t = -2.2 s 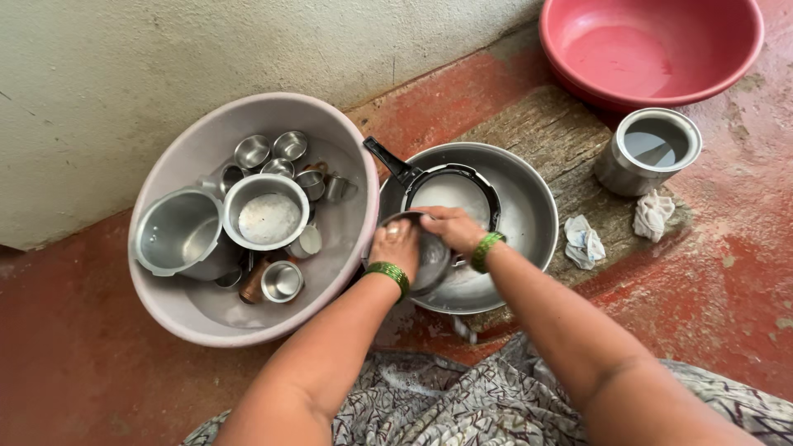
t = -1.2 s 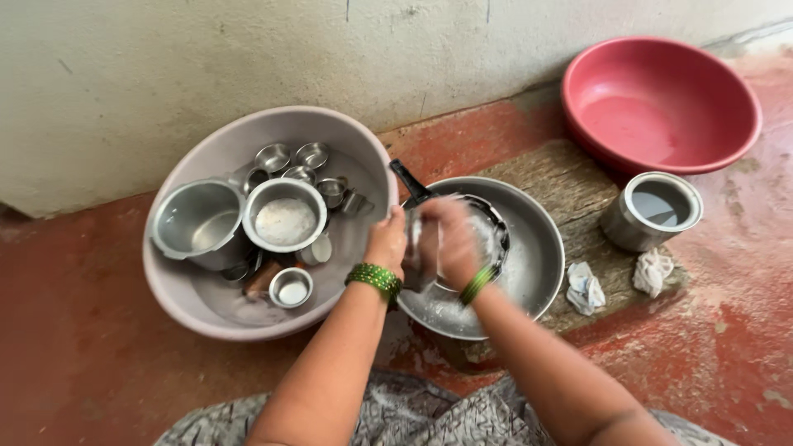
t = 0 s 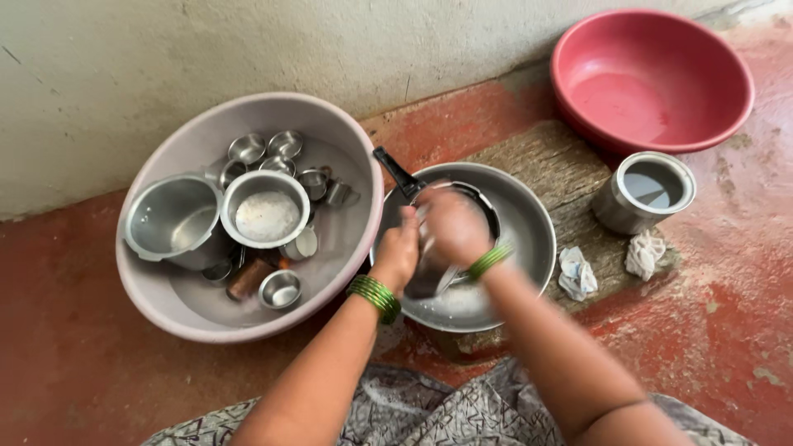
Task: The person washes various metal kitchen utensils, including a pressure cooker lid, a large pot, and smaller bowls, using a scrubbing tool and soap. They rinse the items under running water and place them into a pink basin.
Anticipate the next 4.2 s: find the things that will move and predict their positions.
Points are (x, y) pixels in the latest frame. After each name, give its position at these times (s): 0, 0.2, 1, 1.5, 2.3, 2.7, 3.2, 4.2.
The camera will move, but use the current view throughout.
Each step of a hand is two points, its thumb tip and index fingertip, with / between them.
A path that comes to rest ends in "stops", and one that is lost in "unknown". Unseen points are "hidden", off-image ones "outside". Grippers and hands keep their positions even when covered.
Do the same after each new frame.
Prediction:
medium steel bowl: (430, 254) (436, 237) (422, 239) (408, 253) (459, 248) (455, 250) (469, 248) (443, 241)
small steel cup: (280, 289) (280, 289) (280, 289) (280, 289) (316, 263) (392, 209) (348, 203) (325, 249)
left hand: (405, 204)/(421, 243) (383, 202)/(405, 237) (386, 204)/(397, 223) (365, 207)/(367, 226) (323, 274)/(323, 269) (392, 229)/(401, 233) (394, 228)/(392, 221) (427, 229)/(429, 235)
right hand: (419, 210)/(417, 204) (442, 195)/(433, 180) (451, 196)/(439, 193) (421, 205)/(417, 218) (443, 265)/(443, 259) (453, 228)/(450, 225) (440, 279)/(448, 267) (449, 235)/(447, 227)

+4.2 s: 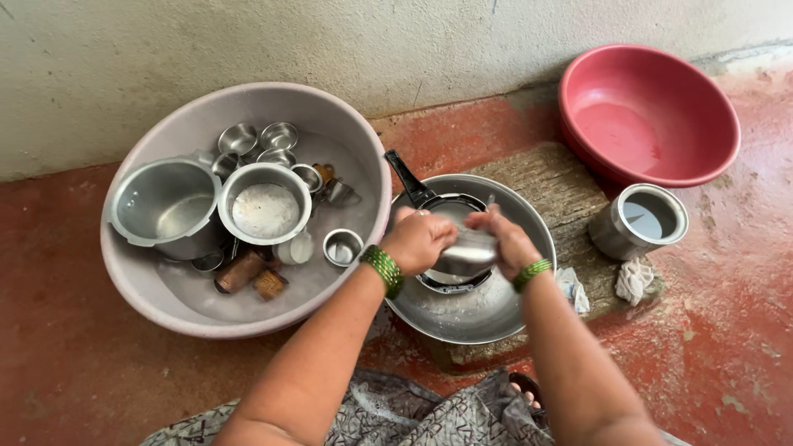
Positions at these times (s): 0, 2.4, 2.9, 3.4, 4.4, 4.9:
medium steel bowl: (463, 250) (342, 171) stops
small steel cup: (342, 247) hidden hidden hidden (351, 223) (349, 242)
left hand: (449, 236)/(450, 243) outside outside outside (349, 244)/(342, 228) (352, 255)/(342, 254)

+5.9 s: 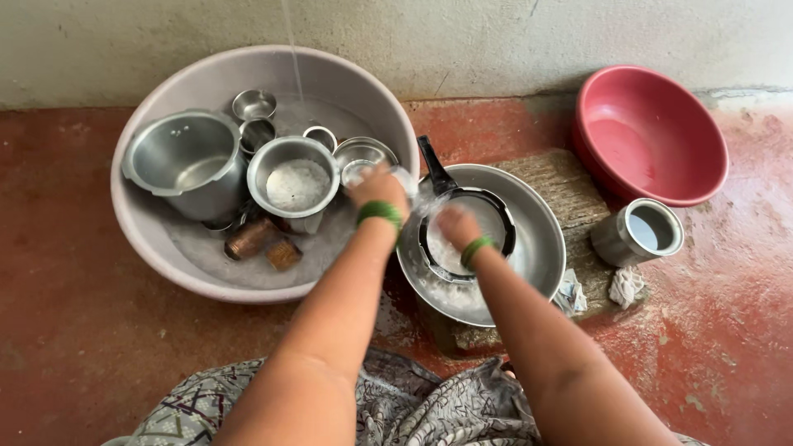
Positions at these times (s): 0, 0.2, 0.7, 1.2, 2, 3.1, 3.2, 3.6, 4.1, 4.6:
small steel cup: (399, 185) (405, 187) (424, 193) (448, 201) (337, 246) hidden hidden hidden (437, 180) (420, 188)
pressure cooker lid with black handle: (467, 233) (464, 232) (480, 231) (501, 242) (530, 246) (525, 232) (528, 233) (523, 259) stops
left hand: (397, 191)/(392, 184) (353, 243)/(335, 228) (356, 250)/(341, 237) (458, 189)/(463, 187) (349, 256)/(336, 255) (409, 170)/(408, 164) (377, 201)/(372, 194) (349, 252)/(332, 244) (424, 206)/(422, 197) (423, 179)/(418, 165)
right hand: (441, 233)/(446, 227) (440, 287)/(446, 266) (502, 236)/(501, 240) (547, 231)/(547, 232) (584, 243)/(563, 236) (514, 210)/(517, 196) (521, 224)/(520, 214) (555, 290)/(546, 275) (501, 240)/(492, 238) (479, 265)/(487, 257)

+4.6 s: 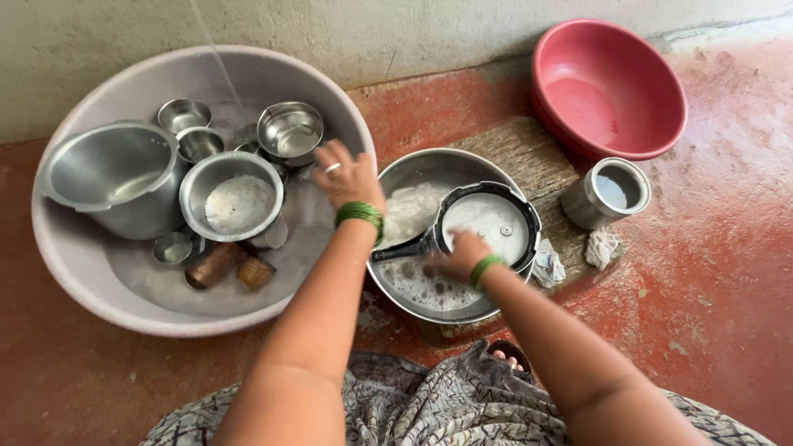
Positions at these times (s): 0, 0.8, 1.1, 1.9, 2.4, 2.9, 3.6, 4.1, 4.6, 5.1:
small steel cup: (356, 182) (333, 194) stops
pressure cooker lid with black handle: (487, 230) (473, 224) (469, 220) (471, 234) (471, 235) (475, 224) (452, 219) (444, 213) (441, 184) (426, 200)
left hand: (370, 169)/(362, 156) (419, 191)/(429, 187) (420, 188)/(425, 185) (426, 189)/(438, 191) (426, 189)/(438, 189) (439, 193)/(436, 181) (403, 178)/(428, 189) (392, 173)/(411, 177) (410, 137)/(397, 150) (385, 162)/(397, 176)
right hand: (444, 250)/(452, 239) (433, 217)/(441, 206) (429, 209)/(437, 207) (436, 240)/(443, 242) (426, 244)/(439, 241) (442, 224)/(442, 202) (428, 210)/(429, 200) (460, 204)/(477, 182) (451, 181)/(450, 184) (474, 231)/(459, 238)

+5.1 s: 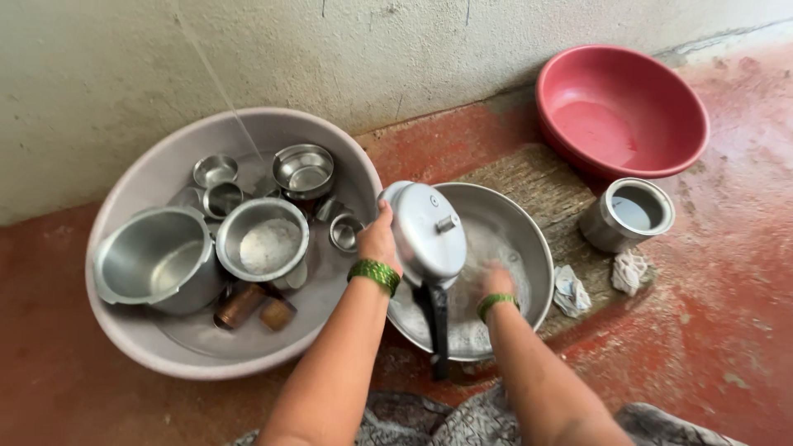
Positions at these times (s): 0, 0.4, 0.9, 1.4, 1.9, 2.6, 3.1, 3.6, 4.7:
pressure cooker lid with black handle: (428, 233) (415, 228) (424, 228) (440, 222) (438, 207) (427, 237) (446, 225) (448, 183) (441, 251)
left hand: (383, 199)/(398, 210) (380, 200)/(397, 218) (401, 202)/(411, 223) (416, 190)/(425, 222) (415, 184)/(429, 211) (400, 167)/(430, 195) (411, 154)/(449, 173) (393, 138)/(409, 193) (484, 272)/(467, 270)
right hand: (484, 257)/(471, 264) (433, 217)/(425, 204) (431, 201)/(449, 176) (473, 158)/(470, 166) (476, 148)/(459, 157) (439, 178)/(426, 156) (443, 212)/(428, 168) (449, 157)/(447, 129) (497, 213)/(488, 220)

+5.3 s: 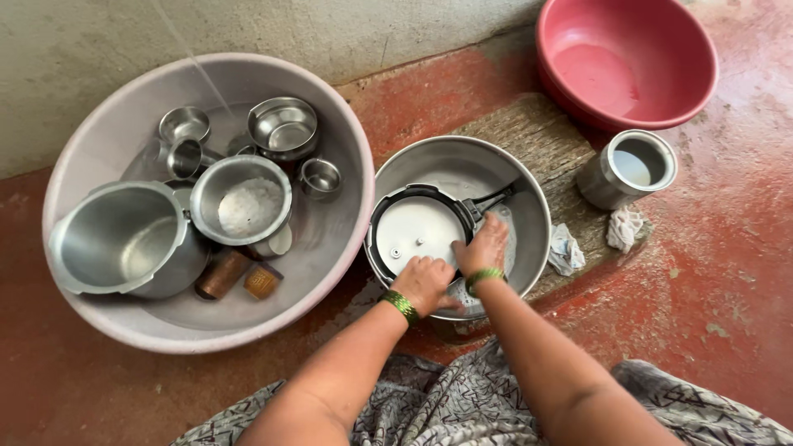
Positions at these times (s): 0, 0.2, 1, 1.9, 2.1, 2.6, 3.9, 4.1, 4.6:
pressure cooker lid with black handle: (420, 235) (421, 231) (414, 244) (475, 227) (457, 242) (458, 204) (349, 132) (331, 190) (305, 208)
left hand: (457, 301)/(439, 277) (403, 236)/(397, 227) (387, 240)/(391, 218) (401, 265)/(400, 263) (404, 257)/(401, 251) (409, 221)/(398, 217) (331, 182)/(340, 187) (311, 223)/(316, 231) (375, 206)/(370, 186)
right hand: (454, 240)/(476, 220) (416, 261)/(414, 260) (462, 244)/(453, 216) (512, 213)/(518, 188) (496, 240)/(508, 213) (504, 209)/(513, 183) (421, 194)/(421, 177) (430, 218)/(433, 202) (447, 263)/(461, 232)

